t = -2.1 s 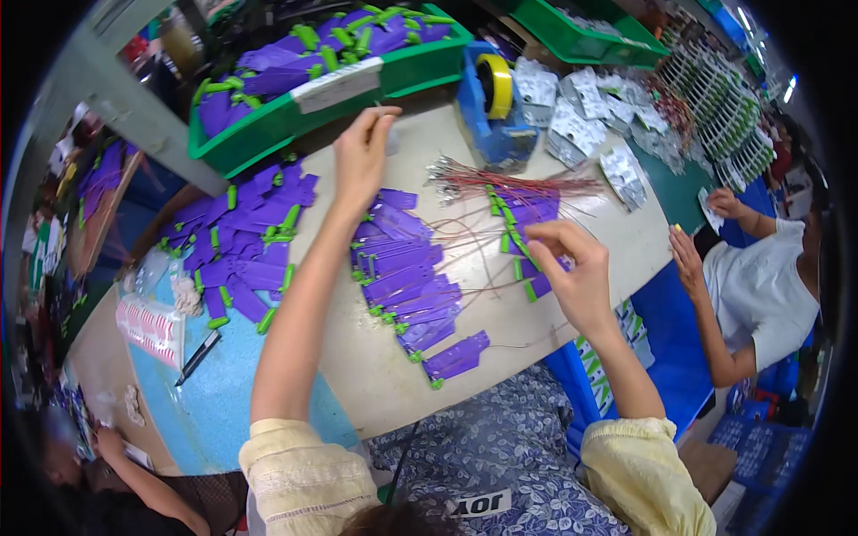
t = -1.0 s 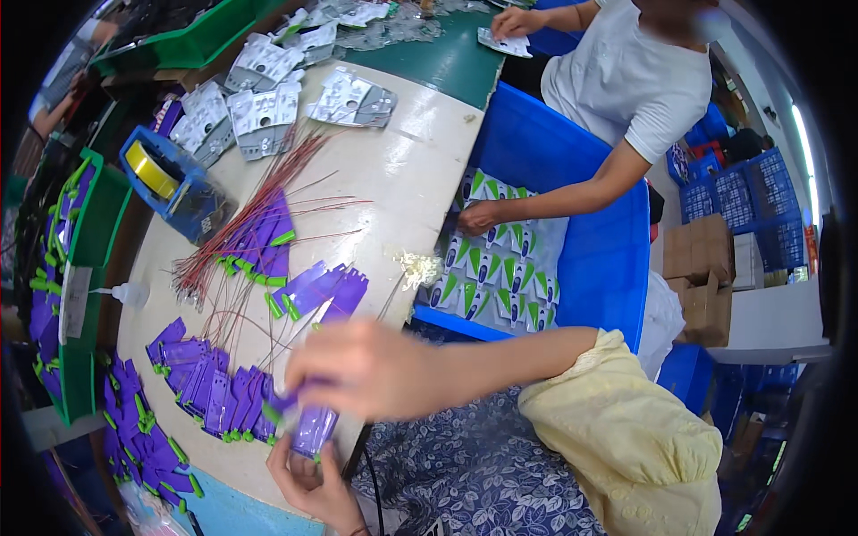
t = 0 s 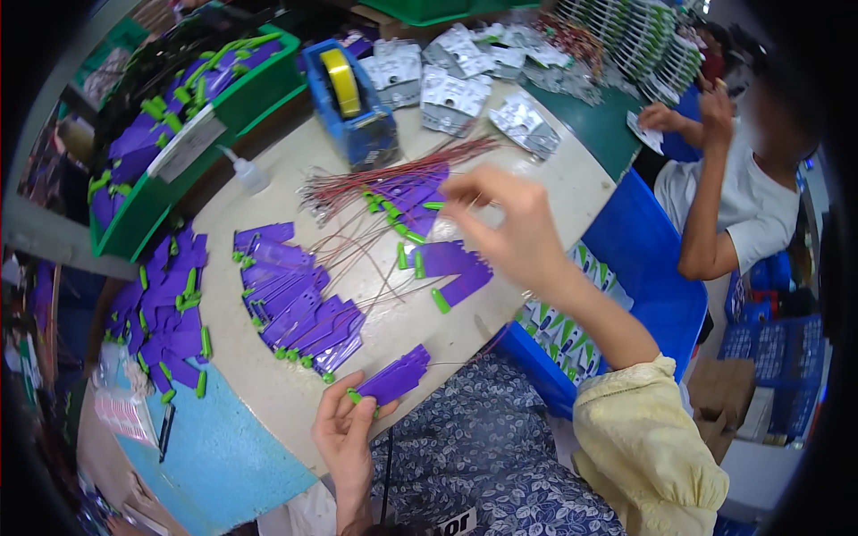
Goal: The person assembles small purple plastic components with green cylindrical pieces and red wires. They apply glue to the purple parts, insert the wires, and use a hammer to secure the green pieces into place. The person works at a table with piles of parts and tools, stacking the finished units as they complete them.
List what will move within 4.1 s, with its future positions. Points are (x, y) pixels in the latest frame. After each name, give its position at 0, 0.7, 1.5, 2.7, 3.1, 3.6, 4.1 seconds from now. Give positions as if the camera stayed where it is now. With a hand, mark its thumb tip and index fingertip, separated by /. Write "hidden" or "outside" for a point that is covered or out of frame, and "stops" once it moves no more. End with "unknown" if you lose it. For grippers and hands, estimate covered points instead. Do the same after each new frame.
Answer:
stack of wired purple assemblies: (391, 378) (379, 349) (384, 338) (334, 389) (367, 432) (374, 431) (376, 409)
purple cover with green tip: (463, 285) hidden hidden (471, 285) (505, 261) (358, 368) (356, 362)
purple shell with red wire: (338, 354) (338, 354) (338, 354) (338, 354) (338, 354) (338, 354) (357, 364)
left hand: (372, 396)/(361, 370) (379, 368)/(367, 337) (377, 355)/(370, 329) (352, 385)/(339, 375) (387, 443)/(378, 430) (378, 445)/(372, 434) (378, 435)/(373, 427)
right hand: (440, 223)/(446, 198) (369, 297)/(354, 269) (387, 345)/(373, 318) (498, 290)/(486, 267) (494, 295)/(480, 278) (383, 341)/(372, 337) (387, 358)/(376, 349)

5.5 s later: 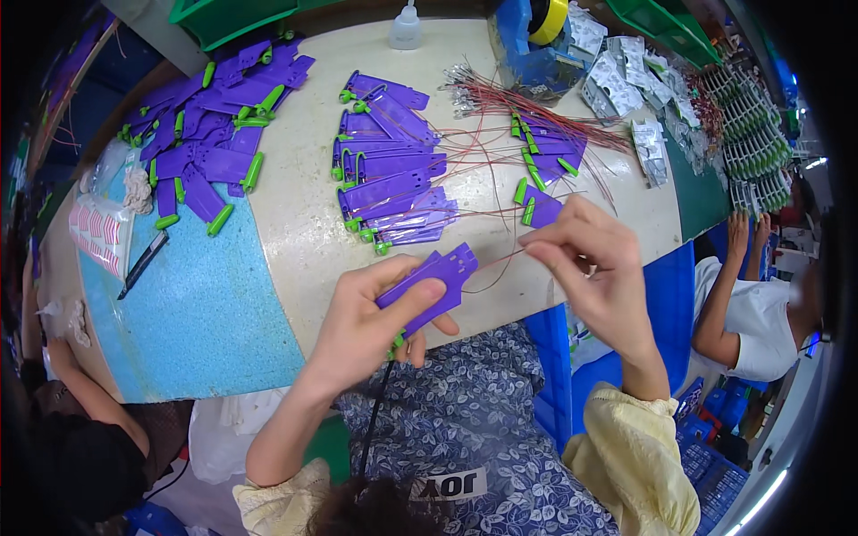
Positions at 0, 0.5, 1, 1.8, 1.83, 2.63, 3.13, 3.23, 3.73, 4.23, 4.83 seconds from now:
stack of wired purple assemblies: (426, 289) (378, 276) (408, 345) (394, 339) (376, 329) (427, 302) (454, 296) (448, 300) (383, 269) (389, 326) (357, 265)
purple cover with green tip: (543, 212) (543, 212) (594, 206) (412, 269) (412, 266) (456, 297) hidden hidden hidden hidden hidden
purple cover with green tip: (535, 197) (535, 197) (535, 197) (535, 197) (535, 197) (535, 197) (535, 197) (535, 197) (543, 208) (394, 238) (401, 258)
purple shell with red wire: (413, 233) (413, 233) (413, 233) (418, 272) (418, 268) (467, 296) hidden hidden hidden hidden hidden
purple shell with red wire: hidden hidden hidden (388, 226) (388, 226) (388, 226) (388, 226) (388, 226) (388, 226) (388, 226) (418, 257)
left hand: (447, 287)/(454, 285) (385, 281)/(377, 269) (401, 352)/(396, 334) (379, 346)/(373, 329) (375, 348)/(369, 328) (456, 315)/(440, 282) (464, 306)/(463, 280) (465, 303)/(464, 295) (390, 270)/(385, 263) (378, 343)/(370, 324) (388, 278)/(363, 233)
right hand: (523, 255)/(527, 243) (468, 272)/(469, 239) (604, 232)/(606, 221) (413, 278)/(408, 250) (414, 277)/(412, 252) (454, 313)/(467, 282) (485, 292)/(487, 269) (529, 266)/(528, 249) (553, 220)/(559, 203) (411, 225)/(401, 215) (396, 275)/(394, 254)

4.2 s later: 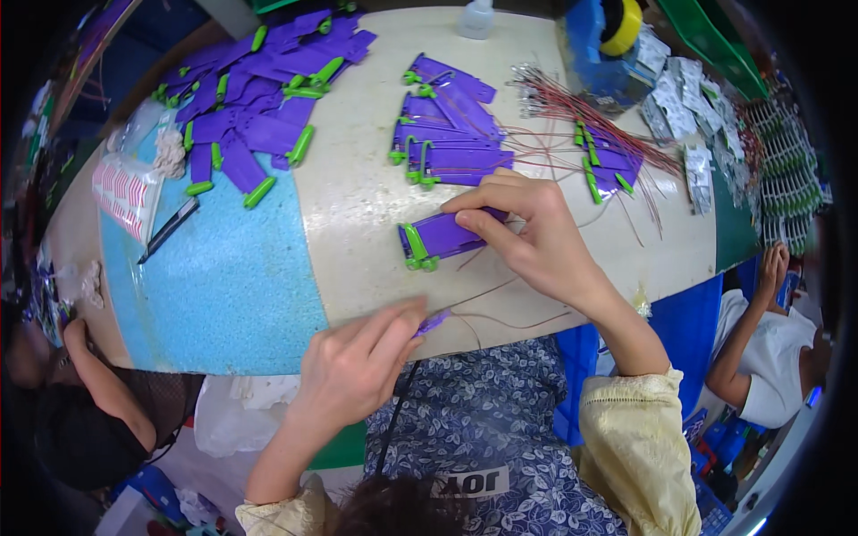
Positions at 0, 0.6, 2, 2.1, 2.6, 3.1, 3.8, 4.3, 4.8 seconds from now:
stack of wired purple assemblies: (429, 324) (409, 261) (480, 254) (482, 254) (483, 255) (463, 289) (467, 298) (452, 309) (457, 319)
purple cover with green tip: (445, 234) (459, 258) hidden hidden hidden hidden hidden hidden hidden
purple shell with red wire: (442, 245) (471, 258) hidden hidden hidden hidden hidden hidden hidden
purple cover with green tip: hidden hidden hidden hidden hidden hidden (589, 202) (583, 193) (502, 259)
left hand: (415, 340)/(409, 320) (442, 278)/(420, 227) (462, 286)/(454, 263) (463, 289)/(455, 266) (466, 286)/(461, 265) (463, 301)/(459, 282) (462, 308)/(462, 289) (452, 318)/(454, 299) (435, 332)/(439, 313)
right hand: (464, 223)/(453, 211) (448, 274)/(447, 252) (628, 152)/(621, 138) (625, 192)/(618, 174) (605, 197)/(612, 181) (603, 178)/(598, 162) (612, 190)/(606, 169) (602, 202)/(602, 182) (523, 246)/(515, 234)

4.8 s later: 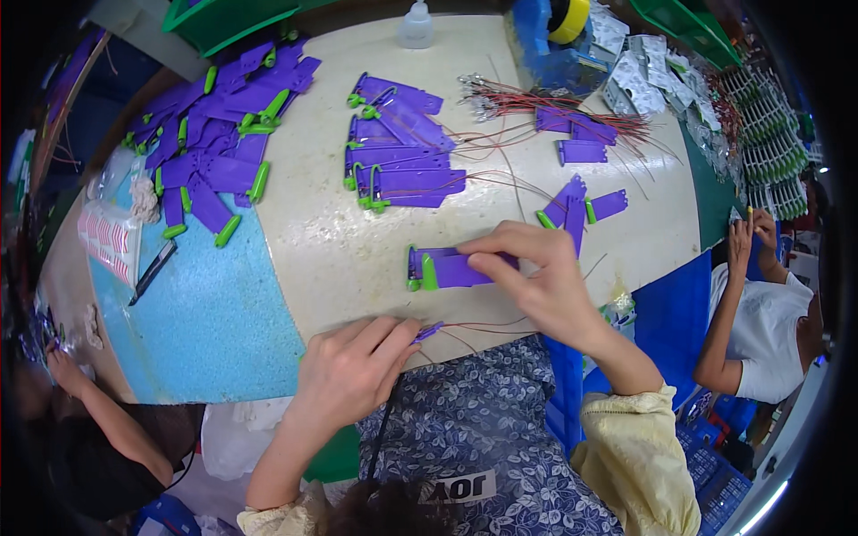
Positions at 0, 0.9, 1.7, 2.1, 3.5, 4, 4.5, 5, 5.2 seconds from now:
stack of wired purple assemblies: (426, 332) (425, 296) (449, 288) (438, 321) (349, 256) (377, 261) (426, 283) (422, 306) (398, 254)
purple shell with red wire: (436, 265) (463, 294) hidden hidden hidden hidden hidden hidden hidden
purple cover with green tip: (463, 271) (451, 295) hidden hidden hidden hidden hidden hidden hidden
purple cover with green tip: (574, 225) (574, 225) (574, 225) (574, 225) (419, 224) (434, 254) hidden hidden hidden
purple shell with red wire: (418, 189) (418, 189) (418, 189) (418, 189) (422, 226) (437, 256) hidden hidden hidden
left hand: (406, 347)/(408, 329) (449, 310)/(441, 267) (460, 297)/(458, 270) (450, 306)/(455, 312) (359, 273)/(355, 248) (413, 274)/(401, 235) (447, 280)/(448, 277) (436, 275)/(455, 291) (420, 253)/(414, 251)
right hand: (482, 256)/(473, 244) (457, 306)/(469, 271) (491, 288)/(489, 253) (506, 330)/(500, 320) (406, 244)/(416, 207) (460, 264)/(468, 241) (536, 217)/(543, 212) (515, 286)/(513, 274) (557, 247)/(553, 227)

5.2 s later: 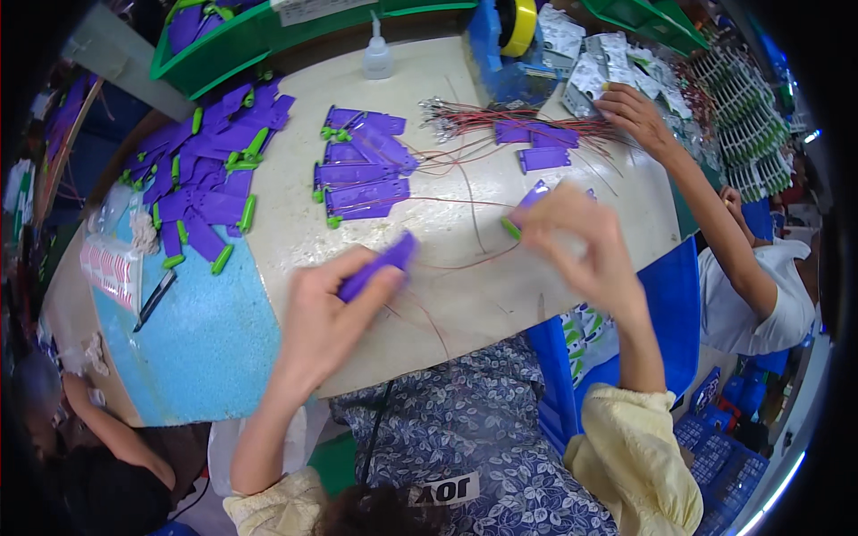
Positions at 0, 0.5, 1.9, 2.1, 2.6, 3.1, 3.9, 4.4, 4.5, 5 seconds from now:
stack of wired purple assemblies: (375, 269) (383, 323) (392, 291) (374, 296) (349, 307) (366, 342) (371, 284) (401, 292) (398, 286) (365, 299)
purple cover with green tip: (528, 208) (438, 223) (394, 283) hidden hidden hidden hidden hidden hidden hidden
purple shell with red wire: (366, 201) (366, 201) (398, 281) hidden hidden hidden hidden hidden hidden hidden
purple cover with green tip: (574, 209) (574, 209) (574, 209) (574, 209) (574, 209) (499, 232) (395, 281) (403, 285) hidden hidden
purple shell with red wire: hidden (343, 186) (343, 186) (343, 186) (364, 213) (390, 252) (408, 278) hidden hidden hidden
left hand: (394, 267)/(390, 266) (375, 334)/(369, 317) (405, 296)/(404, 269) (400, 292)/(404, 283) (362, 312)/(356, 295) (370, 344)/(369, 319) (387, 294)/(372, 263) (406, 302)/(402, 266) (414, 298)/(411, 272) (379, 274)/(385, 285)
right hand: (526, 252)/(519, 234) (481, 209)/(470, 192) (424, 278)/(434, 260) (453, 290)/(462, 276) (404, 220)/(386, 186) (524, 242)/(522, 225) (401, 290)/(414, 251) (438, 274)/(442, 255) (439, 266)/(441, 248) (424, 289)/(433, 276)

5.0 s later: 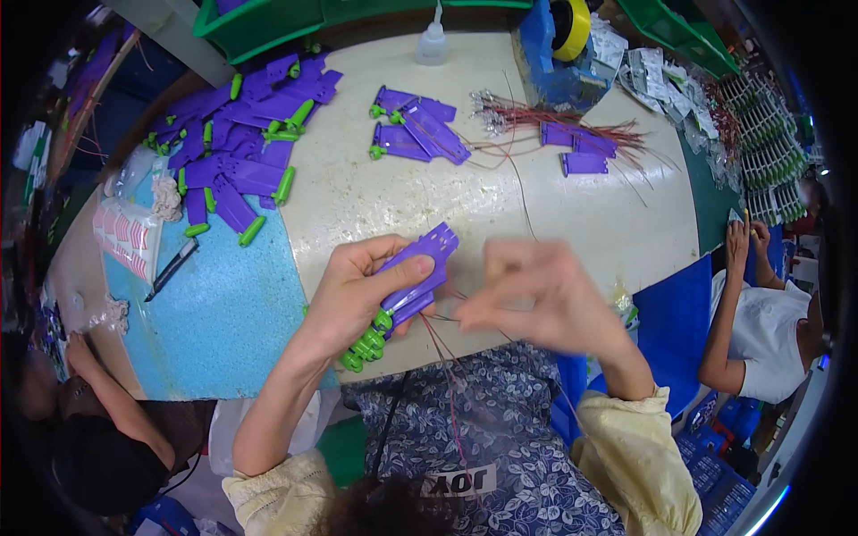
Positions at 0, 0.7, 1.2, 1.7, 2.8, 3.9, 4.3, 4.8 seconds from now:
stack of wired purple assemblies: (409, 281) (437, 260) (402, 300) (384, 263) (413, 280) (398, 282) (384, 306) (405, 295)
purple cover with green tip: (583, 163) (585, 174) (469, 224) (450, 231) (433, 275) hidden hidden hidden
purple shell with red wire: (433, 134) (433, 134) (433, 134) (452, 236) (444, 272) hidden hidden hidden
purple shell with red wire: (401, 143) (401, 143) (401, 143) (401, 143) (401, 143) (401, 143) (444, 204) (465, 228)
purple cover with green tip: hidden hidden (598, 153) (598, 153) (598, 153) (598, 153) (598, 153) (574, 188)
left hand: (428, 257)/(430, 269) (438, 281)/(436, 255) (425, 310)/(422, 290) (394, 281)/(383, 263) (439, 292)/(423, 252) (416, 271)/(419, 276) (397, 313)/(389, 300) (415, 306)/(408, 285)
right hand: (473, 276)/(482, 264) (591, 189)/(596, 168) (483, 216)/(479, 206) (444, 244)/(449, 222) (438, 289)/(458, 255) (531, 227)/(537, 222) (460, 218)/(463, 178) (591, 199)/(584, 177)

